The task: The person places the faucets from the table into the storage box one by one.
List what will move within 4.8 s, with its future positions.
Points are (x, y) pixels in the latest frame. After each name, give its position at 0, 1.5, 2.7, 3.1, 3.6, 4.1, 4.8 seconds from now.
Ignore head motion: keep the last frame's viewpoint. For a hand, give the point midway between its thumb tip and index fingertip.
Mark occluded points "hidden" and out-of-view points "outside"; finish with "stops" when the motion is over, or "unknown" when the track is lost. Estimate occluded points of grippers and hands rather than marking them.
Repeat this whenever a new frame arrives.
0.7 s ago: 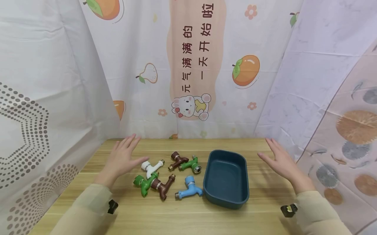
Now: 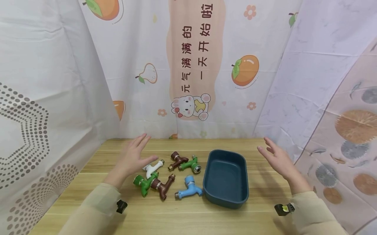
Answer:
left hand: (151, 147) (175, 149) (189, 156) (193, 157) (197, 159) stops
right hand: (263, 142) (253, 153) (245, 165) stops

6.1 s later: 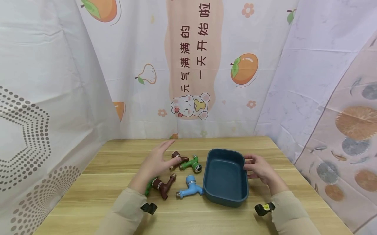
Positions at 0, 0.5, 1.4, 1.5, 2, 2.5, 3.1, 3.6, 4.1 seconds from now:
left hand: (176, 149) (165, 150) (148, 160) (146, 162) (143, 170) (143, 174) (143, 181) (141, 185) (141, 186)

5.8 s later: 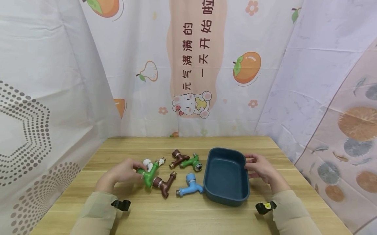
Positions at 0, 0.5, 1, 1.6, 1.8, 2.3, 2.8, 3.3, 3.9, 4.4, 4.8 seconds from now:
green faucet: (148, 176) (148, 164) (149, 161) (153, 159) (154, 157) (162, 155) (169, 154) (174, 152) (180, 151) (187, 151) (192, 152)
left hand: (142, 177) (141, 165) (142, 161) (146, 159) (148, 158) (156, 156) (163, 154) (169, 152) (175, 151) (182, 151) (188, 152)

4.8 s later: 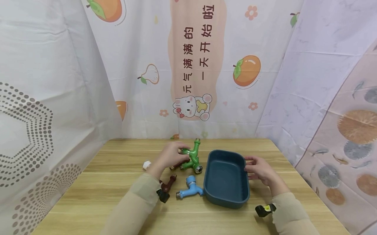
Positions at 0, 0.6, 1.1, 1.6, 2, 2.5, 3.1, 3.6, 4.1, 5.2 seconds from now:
green faucet: (193, 154) (204, 155) (211, 157) (216, 159) (218, 161) (223, 164) (229, 170) (232, 173) (232, 184) (232, 184)
left hand: (188, 154) (199, 156) (208, 158) (212, 159) (215, 160) (220, 164) (226, 170) (229, 174) (230, 174) (224, 166)

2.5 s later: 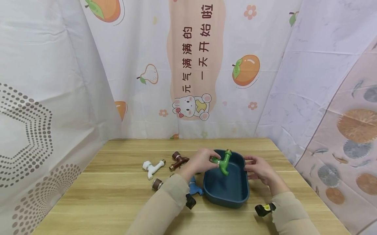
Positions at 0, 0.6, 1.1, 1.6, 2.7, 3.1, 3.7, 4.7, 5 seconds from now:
green faucet: (223, 164) (229, 170) (231, 173) (232, 184) stops
left hand: (220, 164) (226, 170) (229, 173) (229, 174) (223, 166) (218, 164) (207, 158) (188, 156) (183, 156)

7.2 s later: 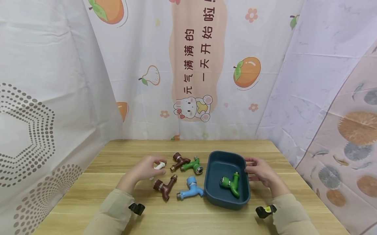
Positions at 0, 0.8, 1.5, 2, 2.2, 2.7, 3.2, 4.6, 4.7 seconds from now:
brown faucet: (165, 189) (165, 189) (165, 189) (165, 188) (165, 189) (165, 188) (166, 188) (167, 174) (166, 172)
left hand: (164, 168) (162, 176) (162, 184) (160, 187) (159, 189) (159, 189) (159, 188) (160, 174) (160, 172)

